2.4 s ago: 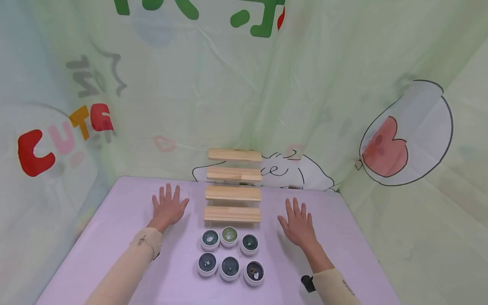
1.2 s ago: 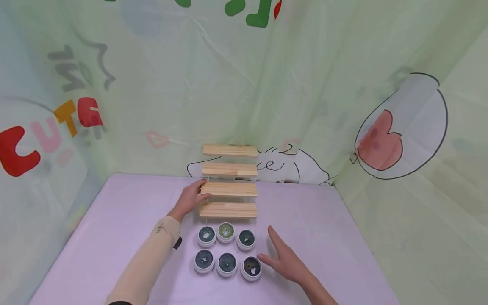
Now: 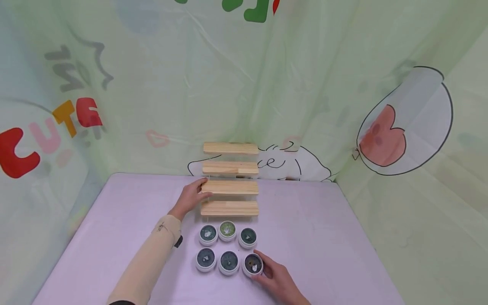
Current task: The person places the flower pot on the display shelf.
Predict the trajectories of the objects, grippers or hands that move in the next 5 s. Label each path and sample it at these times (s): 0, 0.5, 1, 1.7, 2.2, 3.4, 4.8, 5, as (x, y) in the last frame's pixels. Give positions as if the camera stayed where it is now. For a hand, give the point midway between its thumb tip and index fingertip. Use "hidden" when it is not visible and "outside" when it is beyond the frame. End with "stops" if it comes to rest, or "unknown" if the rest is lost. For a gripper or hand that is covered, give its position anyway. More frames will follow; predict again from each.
white pot with dark brown succulent: (253, 265) (258, 242) (246, 196) (230, 152) (227, 145) (222, 144) stops
right hand: (264, 262) (269, 238) (257, 194) (241, 151) (236, 145) (239, 147) (266, 221) (265, 227)

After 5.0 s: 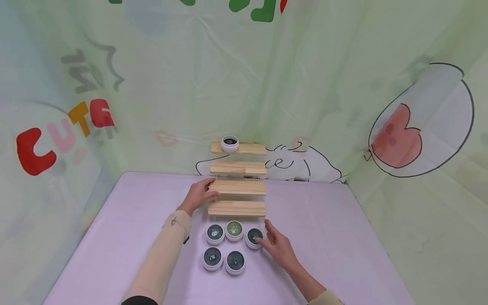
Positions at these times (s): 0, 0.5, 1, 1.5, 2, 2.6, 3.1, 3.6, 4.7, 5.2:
white pot with dark green succulent: (254, 238) (255, 239) (255, 239) (255, 238) (256, 232) (261, 219) (265, 199) (267, 185) (264, 155) (257, 148)
right hand: (272, 228) (269, 236) (268, 236) (267, 235) (268, 230) (274, 217) (278, 199) (280, 183) (277, 154) (270, 146)

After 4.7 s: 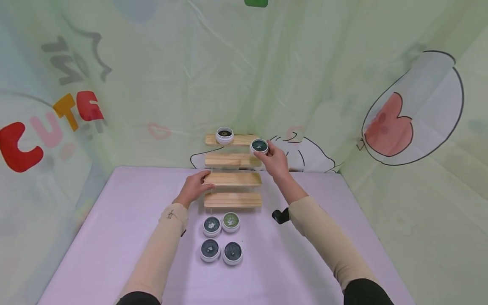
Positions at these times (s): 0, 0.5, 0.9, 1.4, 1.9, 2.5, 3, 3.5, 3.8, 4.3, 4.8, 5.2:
white pot with dark green succulent: (259, 147) (252, 140) (250, 137) stops
white pot with dark green succulent: (233, 253) (233, 253) (233, 253) (233, 253) (233, 253) (233, 253) (233, 253) (233, 253) (233, 252) (233, 252) (236, 248) (239, 232)
right hand: (272, 146) (265, 138) (259, 141) (262, 138) (272, 167) (261, 218) (250, 239) (245, 244) (245, 246) (244, 250) (247, 245) (250, 230)

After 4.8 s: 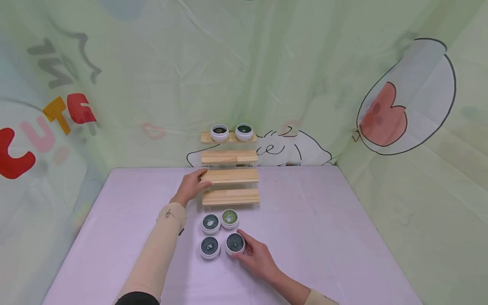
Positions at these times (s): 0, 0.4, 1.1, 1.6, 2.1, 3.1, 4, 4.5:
white pot with dark green succulent: (235, 244) (237, 228) (239, 181) (231, 163) (226, 156) (222, 153) stops
right hand: (246, 241) (248, 226) (251, 180) (243, 161) (236, 155) (238, 150) (253, 180) (254, 203)

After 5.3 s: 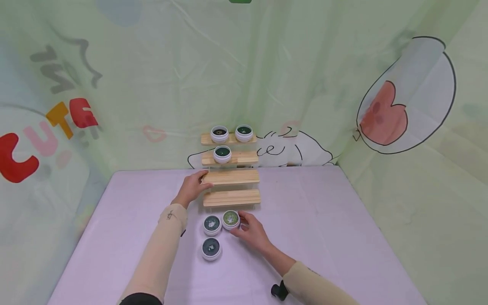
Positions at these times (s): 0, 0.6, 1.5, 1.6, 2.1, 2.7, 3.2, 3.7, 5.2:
white pot with light green succulent: (231, 220) (231, 219) (240, 202) (242, 197) (251, 173) (248, 157) (245, 154) stops
right hand: (245, 221) (243, 219) (253, 202) (255, 197) (263, 173) (261, 157) (258, 154) (257, 152) (254, 194)

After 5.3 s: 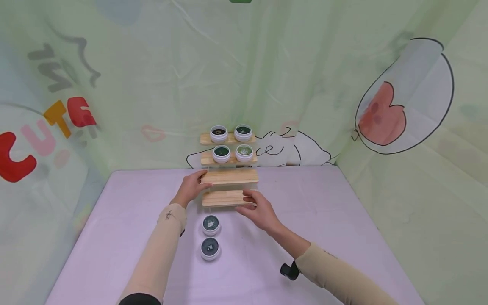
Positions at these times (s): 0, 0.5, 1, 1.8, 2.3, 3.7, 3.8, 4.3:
white pot with dark green succulent: (210, 248) (210, 248) (210, 248) (210, 248) (213, 241) (225, 190) (225, 186) (223, 177)
right hand: (251, 199) (238, 231) (227, 246) (222, 248) (225, 241) (238, 189) (238, 186) (236, 176)

